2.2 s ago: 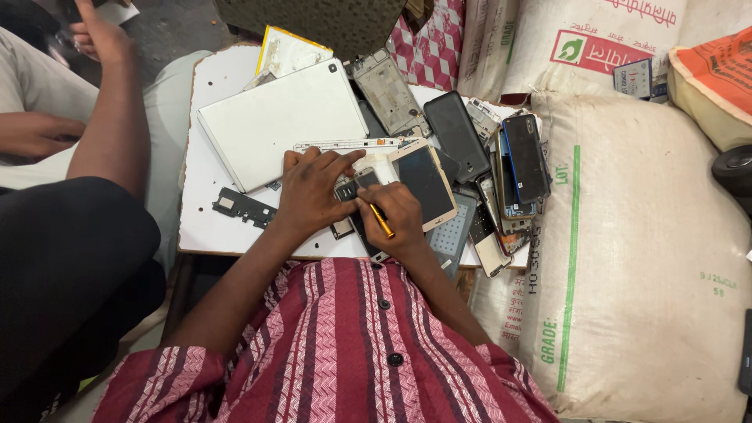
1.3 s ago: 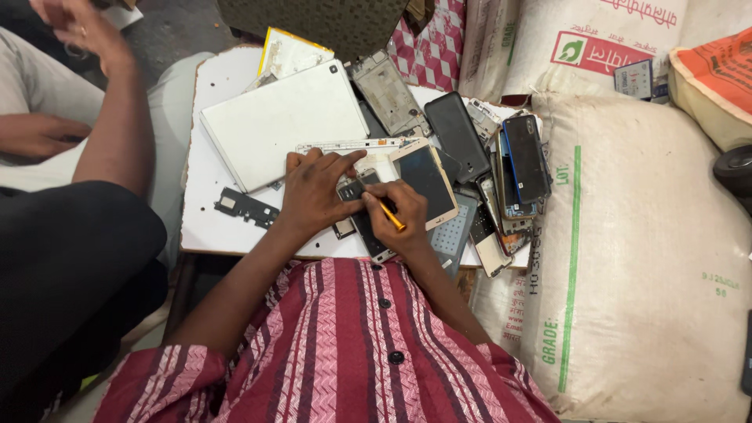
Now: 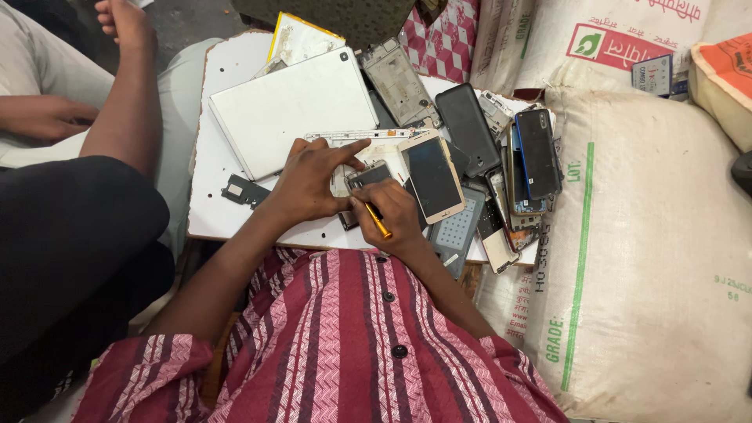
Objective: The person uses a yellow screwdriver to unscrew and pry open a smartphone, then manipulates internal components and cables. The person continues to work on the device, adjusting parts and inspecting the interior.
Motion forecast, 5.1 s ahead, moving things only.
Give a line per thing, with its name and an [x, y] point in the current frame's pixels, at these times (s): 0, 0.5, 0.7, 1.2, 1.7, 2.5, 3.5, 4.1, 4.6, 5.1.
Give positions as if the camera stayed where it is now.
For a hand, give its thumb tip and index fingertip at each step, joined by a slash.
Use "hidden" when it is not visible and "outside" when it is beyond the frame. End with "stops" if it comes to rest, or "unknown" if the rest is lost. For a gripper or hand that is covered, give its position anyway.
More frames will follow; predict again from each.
yellow screwdriver: [375, 219] [384, 212] [384, 211] [391, 207] [402, 190] [381, 175] [382, 177] [379, 188] [381, 205] [379, 222]
black opened smartphone: [380, 206] [381, 205] [381, 205] [384, 205] [389, 203] [369, 191] [352, 191] stops
left hand: [350, 205]/[368, 142] [353, 209]/[369, 149] [356, 202]/[371, 149] [362, 204]/[374, 158] [359, 206]/[368, 170] [355, 155]/[354, 140] [360, 150]/[353, 143] [365, 151]/[353, 141] stops
right hand: [355, 202]/[359, 198] [365, 194]/[370, 190] [362, 195]/[366, 190] [366, 192]/[367, 186] [370, 190]/[375, 191] [349, 169]/[352, 167] [348, 172]/[352, 172] [346, 179]/[351, 172] [347, 204]/[353, 201] [355, 227]/[354, 223]

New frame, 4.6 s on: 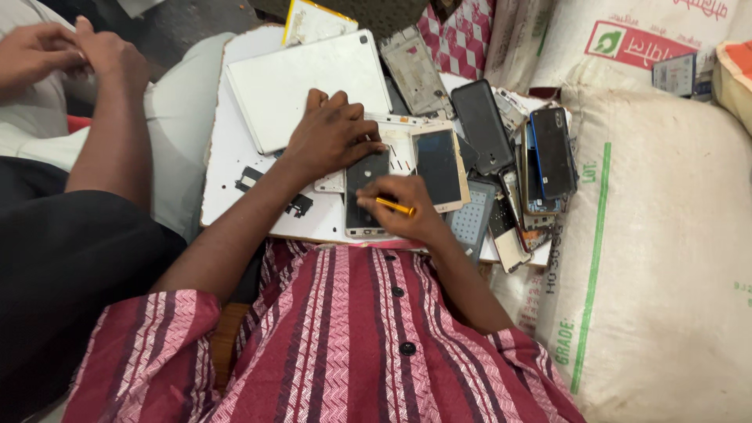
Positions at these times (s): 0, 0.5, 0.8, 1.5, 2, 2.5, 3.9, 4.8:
yellow screwdriver: [392, 206] [390, 222] [387, 209] [381, 228] [396, 219] stops
right hand: [358, 202]/[365, 200] [365, 226]/[364, 222] [355, 203]/[360, 198] [351, 239]/[356, 237] [368, 238]/[378, 232] [369, 224]/[375, 221] [366, 230]/[373, 227] [368, 234]/[379, 229]

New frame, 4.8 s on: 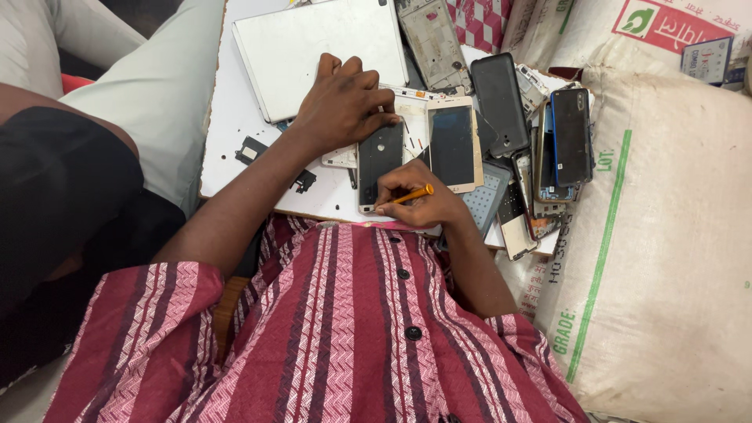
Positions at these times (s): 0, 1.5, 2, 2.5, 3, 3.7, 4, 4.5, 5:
yellow screwdriver: [409, 196] [438, 202] [435, 204] [428, 203] [450, 189] [444, 201] [442, 210] [437, 216] [453, 198]
black opened smartphone: [381, 166] [395, 172] [398, 183] [402, 173] [399, 158] [373, 160] stops
white tablet back cover: [320, 58] [326, 51] [324, 97] [326, 116] stops
white tablet inner frame: [390, 133] [390, 133] [394, 158] [401, 165] [390, 160] stops
left hand: [397, 122]/[378, 112] [373, 64]/[360, 24] [361, 92]/[355, 39] [361, 103]/[357, 52] [400, 193]/[413, 130] [403, 184]/[402, 134] [402, 181]/[401, 133] [404, 184]/[402, 134] [400, 191]/[401, 137]
right hand: [377, 212]/[389, 208] [409, 214]/[423, 185] [405, 215]/[417, 191] [421, 204]/[412, 193] [427, 175]/[434, 173] [435, 191]/[445, 160] [417, 191]/[424, 181] [418, 198]/[423, 187] [423, 188]/[426, 181]

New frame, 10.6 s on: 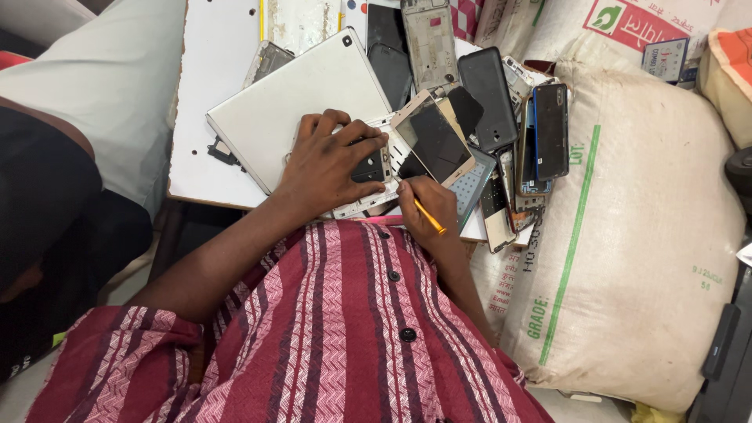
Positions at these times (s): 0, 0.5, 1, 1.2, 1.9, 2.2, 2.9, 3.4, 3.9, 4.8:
yellow screwdriver: [425, 213] [419, 206] [419, 217] [417, 211] [415, 219] [414, 210] stops
left hand: [383, 192]/[383, 140] [384, 189]/[383, 138] [383, 190]/[383, 139] [384, 190]/[383, 138] [384, 191]/[385, 137] [384, 188]/[391, 126] stops
right hand: [402, 184]/[403, 186] [399, 175]/[400, 177] [399, 185]/[401, 186] [397, 180]/[401, 182] [397, 187]/[400, 190] [395, 181]/[398, 183] [394, 174]/[399, 180] stops

